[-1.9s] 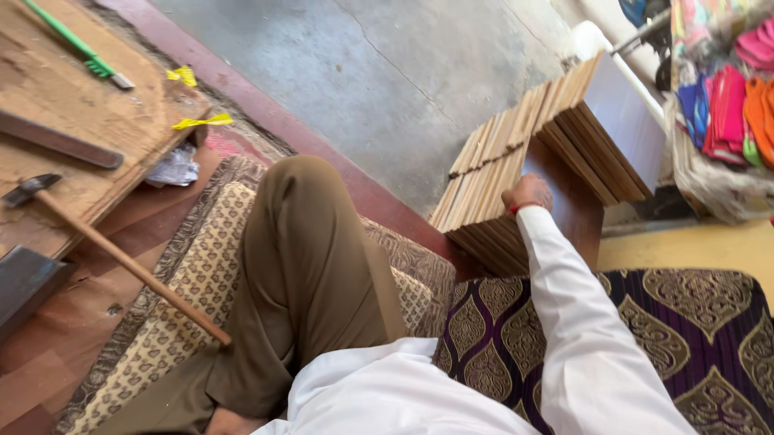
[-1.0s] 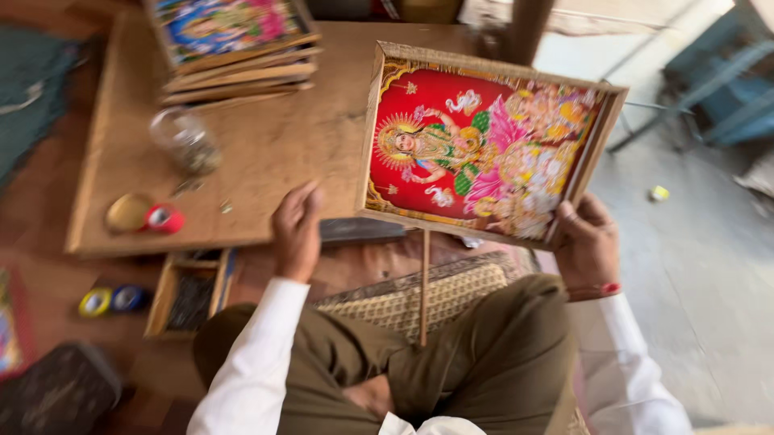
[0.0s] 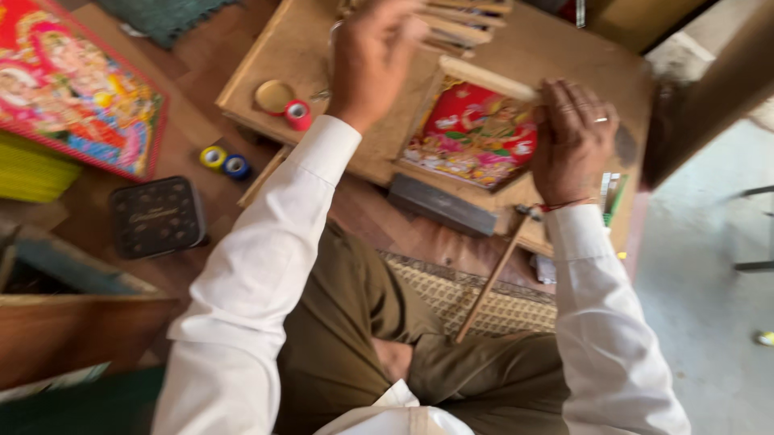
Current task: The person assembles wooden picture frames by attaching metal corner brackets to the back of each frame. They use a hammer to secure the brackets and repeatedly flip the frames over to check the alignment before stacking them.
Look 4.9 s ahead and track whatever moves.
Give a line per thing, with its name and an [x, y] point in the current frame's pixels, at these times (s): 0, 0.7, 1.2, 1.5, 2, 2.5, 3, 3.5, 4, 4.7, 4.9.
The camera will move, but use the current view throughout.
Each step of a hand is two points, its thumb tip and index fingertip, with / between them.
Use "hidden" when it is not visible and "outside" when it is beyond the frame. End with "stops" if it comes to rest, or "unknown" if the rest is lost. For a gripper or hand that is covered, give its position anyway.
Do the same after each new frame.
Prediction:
wooden frame with red goddess picture: [474, 127] [482, 137] [504, 157] stops
small triangular metal hanger bracket: hidden [356, 137] [442, 124] [530, 111] [523, 114] [516, 118] [518, 117] [518, 107] [517, 105] stops
left hand: [412, 31]/[413, 16] [358, 126]/[360, 127] [547, 103]/[581, 71] [523, 118]/[565, 80] [505, 129]/[514, 119] [505, 135]/[505, 129] [502, 131]/[504, 127] [499, 126]/[508, 116] [504, 122]/[512, 113] stops
right hand: [540, 108]/[545, 84] [542, 118]/[553, 92] [560, 116]/[591, 80] [551, 126]/[553, 108] [554, 113]/[552, 108] [547, 120]/[542, 114] [541, 126]/[533, 117] [544, 103]/[531, 100] [542, 106]/[524, 104] [538, 107]/[534, 93] [535, 104]/[533, 96]

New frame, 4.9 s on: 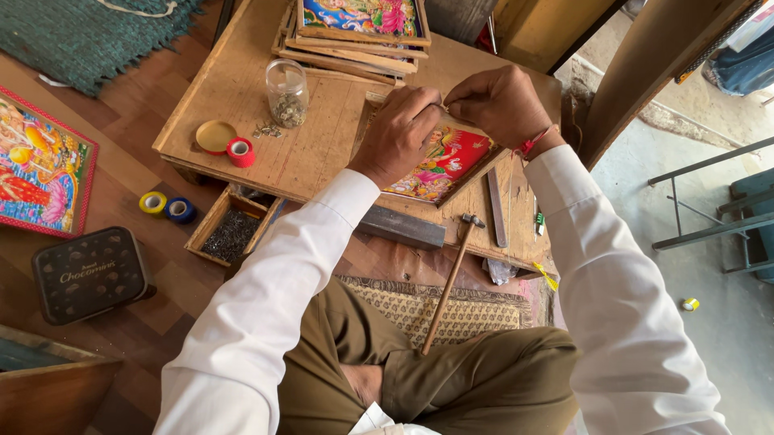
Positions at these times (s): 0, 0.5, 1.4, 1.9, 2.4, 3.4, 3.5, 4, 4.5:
wooden frame with red goddess picture: [435, 155] [436, 153] [433, 156] [396, 169] stops
small hammer with wooden handle: [449, 285] [449, 285] [449, 285] [449, 285] [449, 285] [449, 285] [449, 285] [457, 273] [422, 297]
left hand: [429, 123]/[437, 117] [431, 127]/[438, 119] [436, 112]/[449, 110] [374, 222]/[385, 217] [369, 221]/[376, 210] [214, 216]/[212, 213] [227, 243]/[225, 232] [231, 241]/[231, 241] [258, 206]/[259, 200]
right hand: [456, 108]/[453, 101] [454, 111]/[451, 102] [493, 138]/[487, 121] [423, 231]/[424, 219] [414, 245]/[433, 213] [392, 253]/[391, 220] [393, 253]/[391, 219] [439, 299]/[455, 281] [408, 335]/[420, 312]

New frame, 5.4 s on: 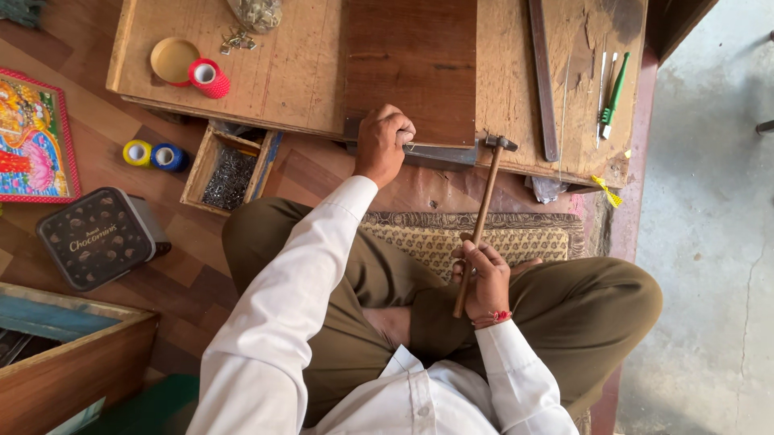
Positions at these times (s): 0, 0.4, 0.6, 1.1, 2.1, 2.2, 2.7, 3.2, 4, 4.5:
wooden frame with red goddess picture: [411, 63] [411, 63] [411, 64] [411, 69] [412, 67] [411, 66] [408, 60] [410, 55] outside outside
small hammer with wooden handle: [479, 225] [482, 214] [455, 215] [450, 204] [472, 188] [465, 197] [470, 205] [487, 223] [477, 219] [477, 219]
left hand: [406, 132]/[406, 135] [410, 137]/[410, 138] [409, 136]/[410, 138] [411, 135]/[411, 140] [394, 132]/[394, 132] [393, 131]/[395, 131] [398, 137]/[399, 131] [409, 131]/[415, 131] [357, 96]/[359, 98] [383, 88]/[385, 100]
right hand: [469, 245]/[463, 237] [469, 251]/[468, 239] [451, 253]/[458, 240] [457, 249]/[464, 230] [470, 240]/[475, 225] [472, 248]/[476, 229] [473, 243]/[463, 236] [493, 231]/[496, 217] [592, 54]/[570, 53] outside

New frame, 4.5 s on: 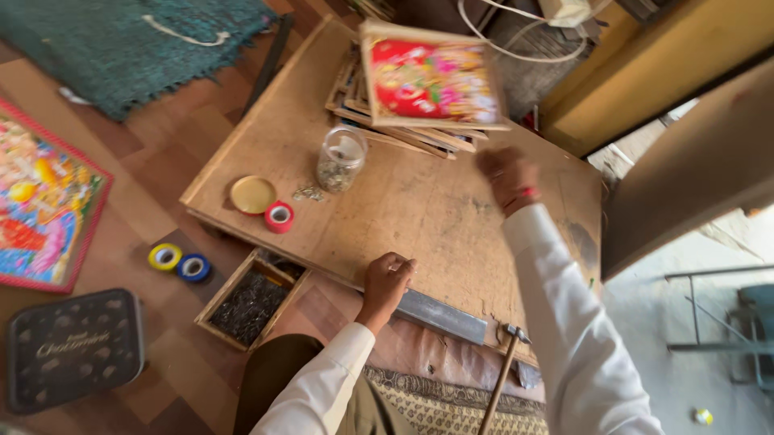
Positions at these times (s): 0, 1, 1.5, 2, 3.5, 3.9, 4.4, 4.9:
wooden frame with red goddess picture: [432, 79] hidden hidden hidden hidden hidden [463, 134] [463, 134]
wooden frame with red goddess picture: hidden outside outside outside [487, 279] [477, 292] [480, 280] [482, 285]
left hand: [414, 262]/[411, 271] [388, 304]/[385, 309] unknown
right hand: [507, 139]/[500, 134] outside outside outside [568, 277]/[578, 247] [521, 280]/[541, 251] [495, 267]/[532, 238] [492, 265]/[528, 235]

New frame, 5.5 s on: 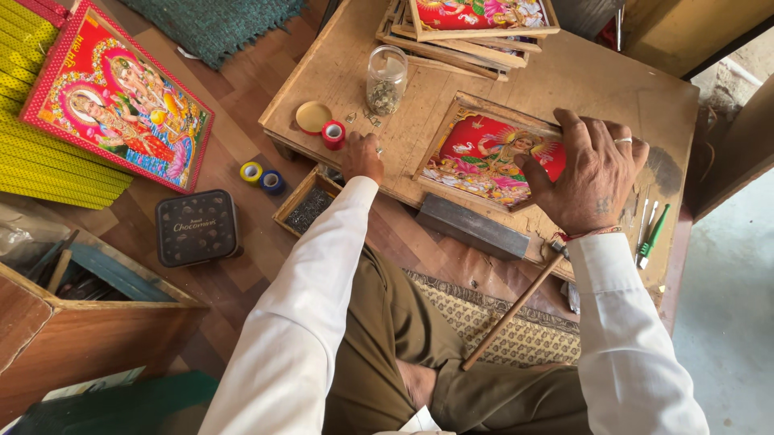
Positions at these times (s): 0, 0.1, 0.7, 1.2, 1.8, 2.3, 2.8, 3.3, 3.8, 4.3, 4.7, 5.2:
wooden frame with red goddess picture: [496, 155] [496, 155] [496, 153] [495, 154] [507, 158] [513, 161] [514, 158] stops
small triangular metal hanger bracket: [379, 151] [380, 144] [383, 147] [383, 152] [449, 131] [558, 97] [530, 103] [538, 114] [541, 109] [541, 111] [543, 111] hidden
left hand: [375, 152]/[377, 143] [375, 156]/[378, 140] [373, 150]/[375, 141] [373, 156]/[378, 146] [465, 98]/[467, 91] [558, 93]/[561, 86] [517, 123]/[528, 112] [519, 127]/[525, 118] [521, 126]/[528, 115] [521, 122]/[528, 114] stops
right hand: [521, 163]/[560, 121] [519, 163]/[560, 120] [521, 163]/[560, 120] [515, 161]/[556, 115] [571, 119]/[581, 95] [565, 104]/[567, 91] [576, 106]/[577, 100] [568, 113]/[563, 108] [563, 109]/[548, 106] [558, 103]/[547, 100] [563, 104]/[550, 100] [571, 104]/[554, 100]

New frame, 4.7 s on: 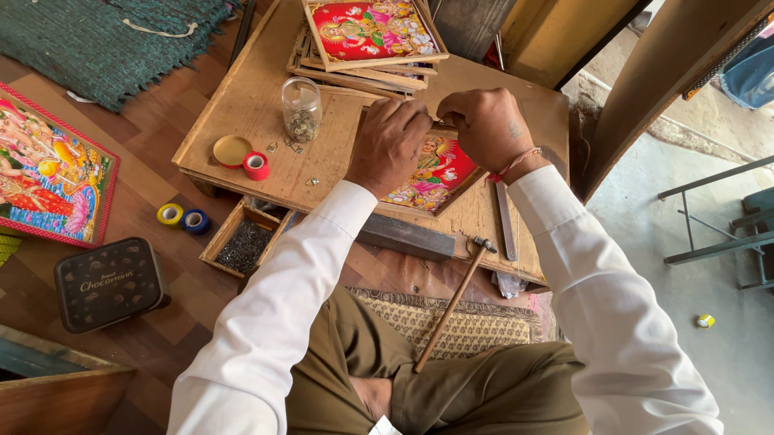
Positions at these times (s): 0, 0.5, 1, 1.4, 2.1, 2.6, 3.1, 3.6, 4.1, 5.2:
wooden frame with red goddess picture: [426, 163] [424, 163] [425, 164] [426, 164] [427, 161] [412, 178] stops
small triangular metal hanger bracket: [435, 122] hidden hidden hidden hidden [412, 238] [405, 237] stops
left hand: [421, 132]/[425, 125] [421, 132]/[425, 124] [420, 131]/[424, 125] [422, 133]/[438, 106] [429, 121]/[440, 113] [399, 229]/[409, 228] [307, 221]/[306, 218] [237, 265]/[246, 253] [246, 243]/[248, 240] [403, 226]/[404, 225]
right hand: [451, 116]/[440, 112] [457, 115]/[444, 113] [454, 115]/[442, 113] [464, 137]/[461, 119] [467, 135]/[463, 121] [432, 235]/[431, 228] [425, 245]/[428, 237] [410, 236]/[410, 230] [408, 235]/[409, 235] [425, 244]/[429, 236]

